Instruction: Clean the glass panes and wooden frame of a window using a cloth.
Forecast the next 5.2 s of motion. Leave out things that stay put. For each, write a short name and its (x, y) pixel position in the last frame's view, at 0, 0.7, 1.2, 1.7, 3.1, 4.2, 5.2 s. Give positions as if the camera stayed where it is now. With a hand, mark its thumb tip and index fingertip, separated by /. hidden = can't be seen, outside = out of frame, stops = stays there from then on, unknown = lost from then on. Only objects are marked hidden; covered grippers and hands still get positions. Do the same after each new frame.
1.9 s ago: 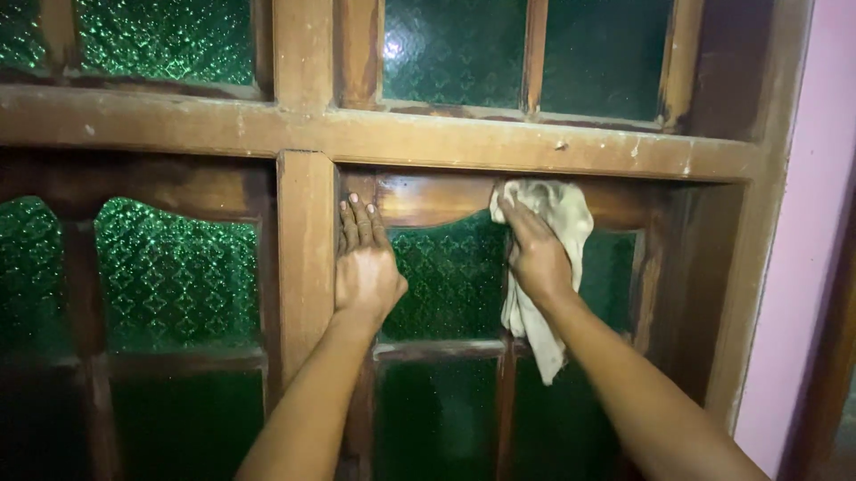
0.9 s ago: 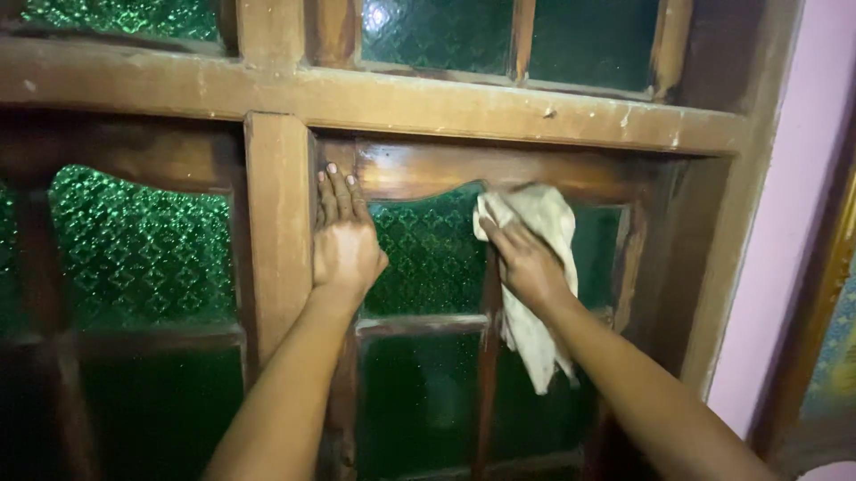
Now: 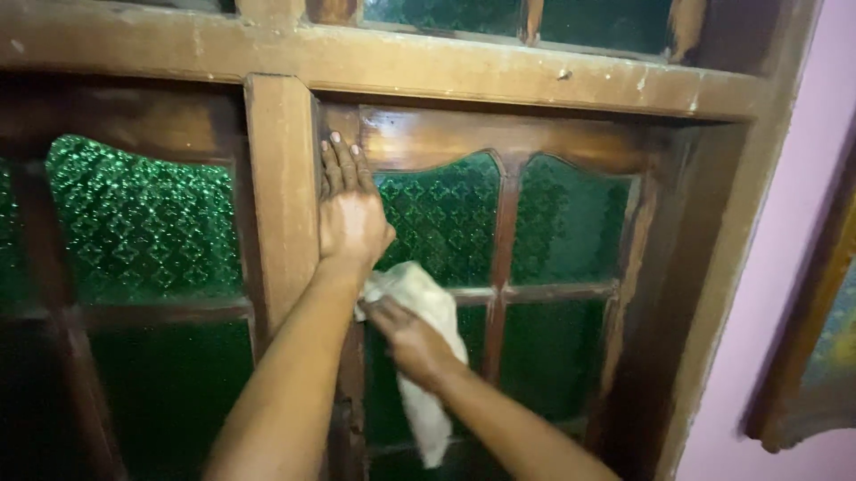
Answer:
off-white cleaning cloth: (423, 347) (503, 358) (556, 346) (457, 361) (523, 368) (479, 369) (479, 372)
left hand: (382, 228)/(349, 145) (374, 240)/(352, 163) (368, 299)/(355, 245) (382, 329)/(358, 256) (381, 325)/(364, 257) (387, 343)/(380, 292) (386, 347)/(375, 290)
right hand: (399, 345)/(371, 301) (494, 328)/(481, 309) (524, 304)/(518, 273) (444, 312)/(435, 290) (528, 284)/(535, 277) (457, 312)/(454, 293) (462, 312)/(462, 293)

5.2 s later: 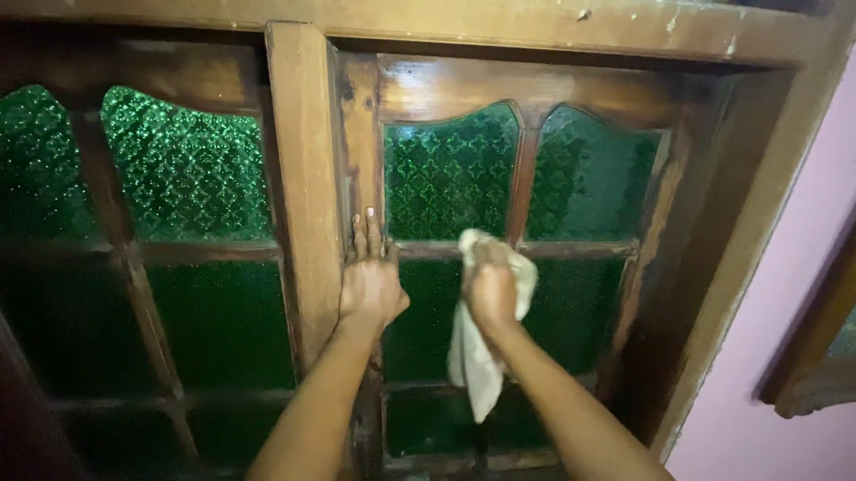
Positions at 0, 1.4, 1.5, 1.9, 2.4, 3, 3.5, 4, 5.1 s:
off-white cleaning cloth: (484, 321) (409, 241) (403, 219) (412, 260) (402, 231) (409, 268) (427, 296) (416, 320) (401, 357)
left hand: (396, 293)/(386, 238) (384, 294)/(367, 246) (377, 287)/(364, 241) (373, 280)/(355, 216) (380, 291)/(352, 218) (379, 282)/(352, 220) (384, 296)/(355, 225) (383, 276)/(359, 228) (398, 274)/(377, 245)
right hand: (471, 263)/(472, 244) (386, 173)/(383, 146) (368, 156)/(361, 124) (370, 263)/(355, 245) (363, 174)/(354, 150) (377, 211)/(360, 190) (393, 296)/(384, 284) (392, 274)/(377, 246) (378, 304)/(381, 289)

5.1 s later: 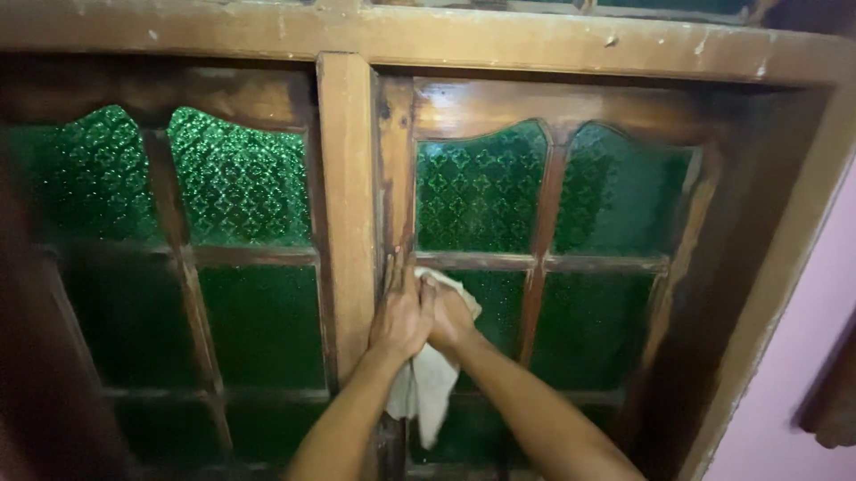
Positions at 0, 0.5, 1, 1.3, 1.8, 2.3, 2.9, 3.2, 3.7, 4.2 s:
off-white cleaning cloth: (431, 361) (451, 402) (442, 372) (447, 372) (484, 313) (571, 404) outside outside (539, 454) (534, 442)
small translucent spray bottle: hidden (438, 473) (438, 473) (438, 473) (438, 473) (438, 473) (438, 473) (438, 473) (455, 472) outside
left hand: (428, 280)/(408, 252) (434, 286)/(412, 259) (433, 280)/(414, 250) (424, 294)/(407, 247) (417, 307)/(410, 257) (421, 353)/(411, 302) outside (425, 475)/(429, 428) (449, 411)/(449, 388) (475, 398)/(462, 370)
right hand: (408, 309)/(412, 294) (424, 355)/(418, 346) (423, 317)/(422, 299) (435, 317)/(431, 296) (499, 267)/(490, 249) (567, 347)/(558, 332) (542, 424)/(532, 409) (521, 416)/(512, 402) (515, 394)/(508, 381) (527, 383)/(522, 371)

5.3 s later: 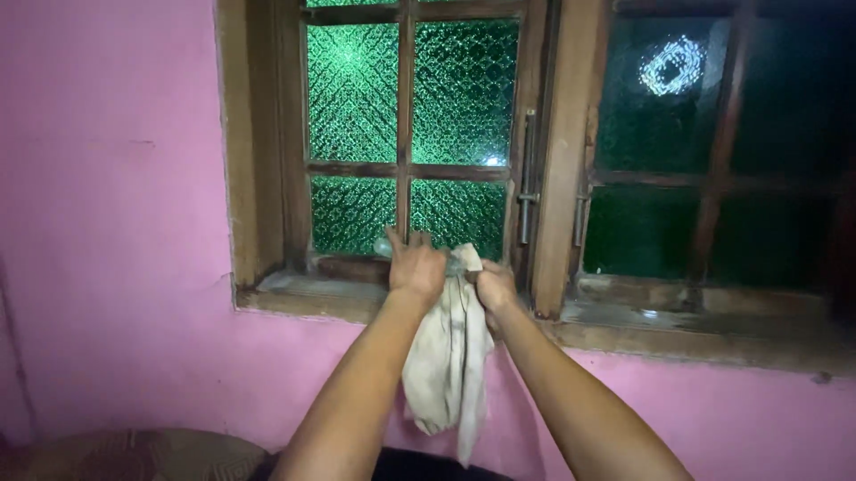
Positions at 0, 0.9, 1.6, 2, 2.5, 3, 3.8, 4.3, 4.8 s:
off-white cleaning cloth: (448, 350) (448, 354) (456, 366) (463, 365) (469, 365) (468, 365) (466, 355) stops
small translucent spray bottle: (401, 253) hidden (441, 220) (429, 223) (409, 229) (417, 229) (414, 223) (423, 222) (428, 233)
left hand: (435, 266)/(441, 257) (444, 271)/(431, 271) (455, 262)/(452, 262) (452, 270)/(448, 266) (452, 267)/(449, 266) (454, 270)/(448, 268) (461, 274)/(448, 265) (460, 272)/(453, 264) (450, 274)/(449, 266)
right hand: (466, 275)/(461, 262) (456, 281)/(448, 280) (460, 290)/(443, 284) (465, 290)/(449, 282) (458, 291)/(443, 279) (466, 292)/(449, 280) (459, 282)/(445, 275) (462, 287)/(446, 275) (471, 288)/(463, 275)

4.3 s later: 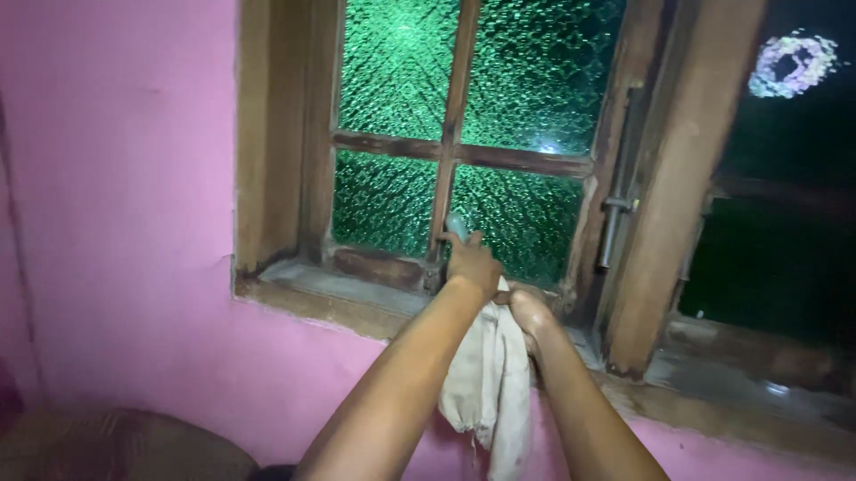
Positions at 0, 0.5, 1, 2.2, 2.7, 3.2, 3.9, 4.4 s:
off-white cleaning cloth: (488, 374) (495, 376) (509, 373) (510, 376) (560, 370) (584, 263) (569, 258) (570, 266)
small translucent spray bottle: (459, 230) (446, 242) (484, 267) (469, 258) (491, 237) (533, 191) (529, 196) (531, 199)
left hand: (495, 284)/(488, 274) (484, 285)/(484, 277) (473, 286)/(482, 255) (468, 276)/(456, 243) (498, 247)/(481, 215) (540, 196)/(527, 175) (538, 200)/(524, 179) (540, 201)/(527, 186)
right hand: (495, 300)/(479, 285) (505, 303)/(498, 287) (525, 299)/(519, 283) (530, 301)/(532, 291) (586, 293)/(591, 284) (601, 211)/(612, 185) (582, 224)/(592, 197) (578, 219)/(579, 198)

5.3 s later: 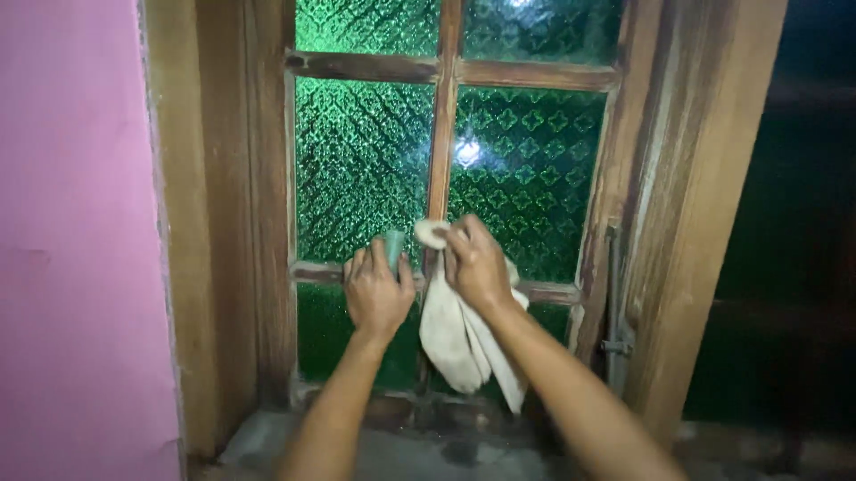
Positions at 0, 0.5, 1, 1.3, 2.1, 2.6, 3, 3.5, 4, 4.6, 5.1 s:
off-white cleaning cloth: (463, 318) (469, 319) (465, 268) (478, 321) (489, 323) (478, 316) (472, 317) (505, 338) (496, 337) (533, 350) (480, 355)
small translucent spray bottle: (393, 255) (396, 257) (405, 254) (410, 258) (406, 256) (404, 256) (407, 255) (404, 253) (413, 267) (417, 274) (425, 289)
left hand: (403, 255)/(386, 243) (403, 260)/(385, 248) (414, 257)/(396, 247) (418, 264)/(400, 246) (415, 259)/(398, 249) (413, 259)/(398, 246) (414, 261)/(400, 249) (409, 260)/(397, 248) (424, 267)/(402, 261) (429, 272)/(409, 262) (433, 271)/(412, 263)
right hand: (450, 244)/(437, 232) (450, 274)/(443, 255) (452, 199)/(447, 181) (461, 280)/(446, 257) (460, 300)/(440, 278) (461, 290)/(440, 268) (461, 253)/(455, 239) (495, 292)/(492, 274) (491, 282)/(498, 259) (544, 290)/(550, 268) (489, 301)/(488, 272)

